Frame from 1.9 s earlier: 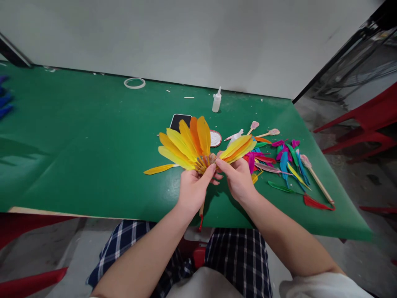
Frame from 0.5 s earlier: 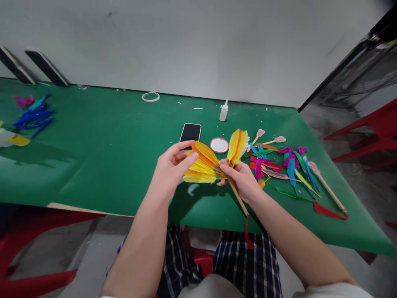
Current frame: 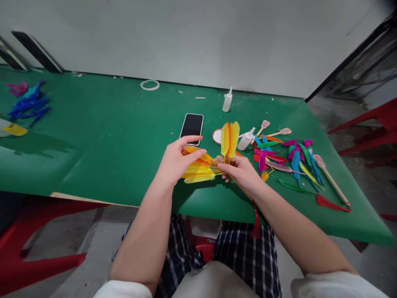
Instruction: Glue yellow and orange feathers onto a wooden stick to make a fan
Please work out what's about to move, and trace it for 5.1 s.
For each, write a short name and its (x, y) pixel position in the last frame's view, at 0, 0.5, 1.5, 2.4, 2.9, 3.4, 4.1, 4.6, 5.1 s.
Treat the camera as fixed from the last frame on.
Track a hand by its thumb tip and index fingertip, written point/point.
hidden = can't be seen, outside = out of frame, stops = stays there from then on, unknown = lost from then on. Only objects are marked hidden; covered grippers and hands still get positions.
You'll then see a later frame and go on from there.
yellow and orange feather fan on a wooden stick: (217, 164) (216, 166) (213, 175) stops
golden yellow feather: (170, 165) (170, 165) (170, 165) (170, 165) (181, 163) (176, 153) (206, 153) stops
orange feather: hidden hidden (195, 153) (204, 154) (197, 154) stops
left hand: (206, 150)/(203, 140) (210, 156)/(207, 144) (208, 166)/(207, 157) (202, 157)/(204, 144) (185, 158)/(185, 146) (178, 157)/(177, 157) (211, 155)/(214, 143) (211, 157)/(213, 138) (211, 155)/(211, 136)
right hand: (218, 164)/(214, 163) (216, 166)/(213, 167) (227, 169)/(225, 171) (224, 176)/(215, 176) (229, 171)/(221, 173) (235, 166)/(225, 166) (220, 170)/(216, 170) (229, 172)/(219, 175) (227, 173)/(216, 174)

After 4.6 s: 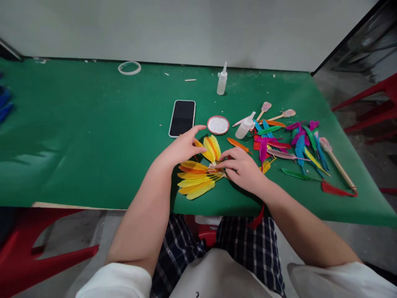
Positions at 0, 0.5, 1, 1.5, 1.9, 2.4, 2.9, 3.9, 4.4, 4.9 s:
yellow and orange feather fan on a wooden stick: (211, 170) (211, 169) (211, 168) (211, 168) (213, 170) (209, 173) (211, 177) (203, 125) (208, 132) (207, 133)
golden yellow feather: (201, 148) (203, 147) (204, 148) (204, 150) (203, 151) (201, 152) (222, 153) stops
left hand: (206, 150)/(207, 128) (206, 147)/(204, 125) (209, 145)/(207, 126) (202, 140)/(200, 125) (211, 191)/(212, 186) (227, 193)/(234, 181) (223, 205)/(231, 194) (218, 140)/(216, 154) (217, 140)/(211, 161) (216, 141)/(211, 163)
right hand: (226, 165)/(215, 169) (225, 166)/(212, 169) (224, 166)/(213, 170) (224, 167)/(214, 170) (220, 163)/(215, 159) (200, 158)/(206, 154) (231, 182)/(242, 179) (214, 129)/(214, 117) (210, 132)/(217, 125) (211, 132)/(216, 124)

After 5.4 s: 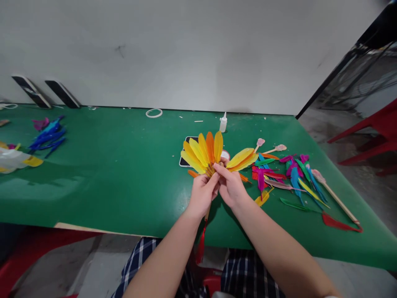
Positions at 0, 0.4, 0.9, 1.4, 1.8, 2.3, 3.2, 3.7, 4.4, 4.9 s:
yellow and orange feather fan on a wooden stick: (213, 166) (210, 167) (211, 167) (207, 163) (208, 164) (206, 164) stops
left hand: (219, 171)/(214, 188) (217, 170)/(216, 189) (219, 172)/(223, 184) (210, 166)/(214, 166) (212, 169)/(216, 177) (212, 170)/(216, 174) (209, 167)/(210, 163) (210, 168)/(210, 162) (210, 168)/(209, 161) (211, 169)/(212, 163)
right hand: (216, 165)/(218, 158) (217, 164)/(215, 159) (213, 166)/(215, 165) (216, 162)/(216, 162) (216, 162)/(217, 161) (214, 163)/(215, 163) (213, 164)/(214, 166) (213, 165)/(213, 169) (212, 165)/(214, 169) (212, 165)/(213, 161)

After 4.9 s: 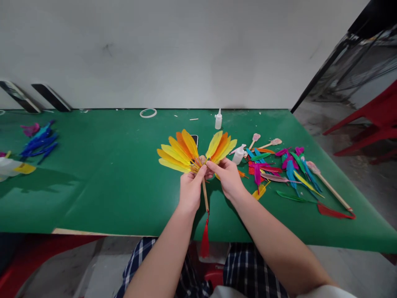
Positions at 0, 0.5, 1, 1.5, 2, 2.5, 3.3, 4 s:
right hand: (207, 162)/(208, 159) (208, 163)/(208, 157) (208, 163)/(207, 159) (208, 162)/(206, 159) (205, 165)/(201, 162) (205, 165)/(198, 164) (205, 164)/(202, 165) (215, 156)/(212, 154)

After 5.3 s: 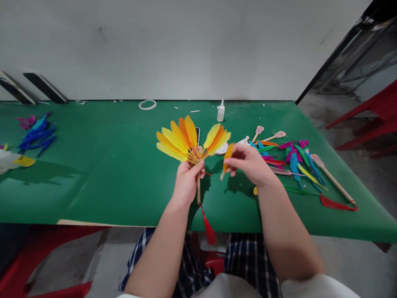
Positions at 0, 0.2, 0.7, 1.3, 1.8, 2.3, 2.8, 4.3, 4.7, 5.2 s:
yellow and orange feather fan on a wooden stick: (195, 152) (204, 155) (206, 159) (206, 160) (209, 161) (211, 163) (213, 163) (212, 163) (201, 155) (199, 154)
golden yellow feather: (228, 158) (241, 140) (231, 145) (228, 146) (229, 148) (228, 149) (227, 147) (228, 148) (204, 138) (203, 137)
left hand: (207, 160)/(204, 154) (212, 165)/(211, 163) (216, 165)/(214, 170) (216, 163)/(214, 172) (218, 165)/(215, 171) (222, 168)/(219, 173) (224, 169)/(222, 172) (222, 169)/(222, 165) (209, 159)/(209, 157) (206, 159)/(206, 157)
right hand: (223, 160)/(227, 160) (235, 142)/(240, 145) (228, 144)/(233, 148) (229, 144)/(233, 142) (229, 146)/(232, 144) (228, 148)/(231, 149) (227, 147)/(229, 151) (230, 145)/(231, 148) (249, 136)/(244, 136) (250, 135)/(245, 135)

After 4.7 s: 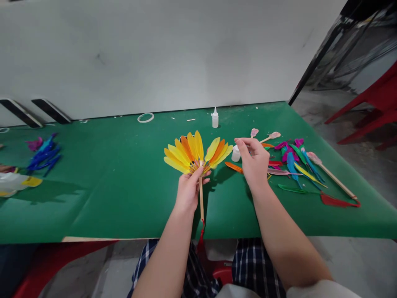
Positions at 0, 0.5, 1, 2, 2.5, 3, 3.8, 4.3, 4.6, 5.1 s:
yellow and orange feather fan on a wooden stick: (197, 163) (194, 163) (207, 168) (192, 165) (196, 167) (176, 160) (183, 164) (201, 173) stops
golden yellow feather: (198, 147) (197, 145) (225, 152) (213, 175) (213, 175) (213, 175) (213, 158) stops
light yellow feather: (212, 149) (209, 148) (210, 149) (213, 151) (219, 158) (219, 184) stops
left hand: (205, 167)/(205, 164) (202, 166)/(202, 164) (217, 175)/(216, 171) (201, 170)/(200, 167) (205, 172)/(203, 167) (186, 164)/(185, 161) (195, 166)/(194, 162) (203, 172)/(187, 158) (213, 176)/(211, 175) (206, 171)/(209, 173)
right hand: (240, 142)/(236, 141) (241, 140)/(237, 140) (221, 155)/(226, 158) (230, 148)/(228, 145) (227, 152)/(227, 153) (226, 170)/(226, 165) (211, 163)/(214, 162) (212, 162)/(215, 162) (209, 165)/(212, 165) (209, 164)/(213, 165)

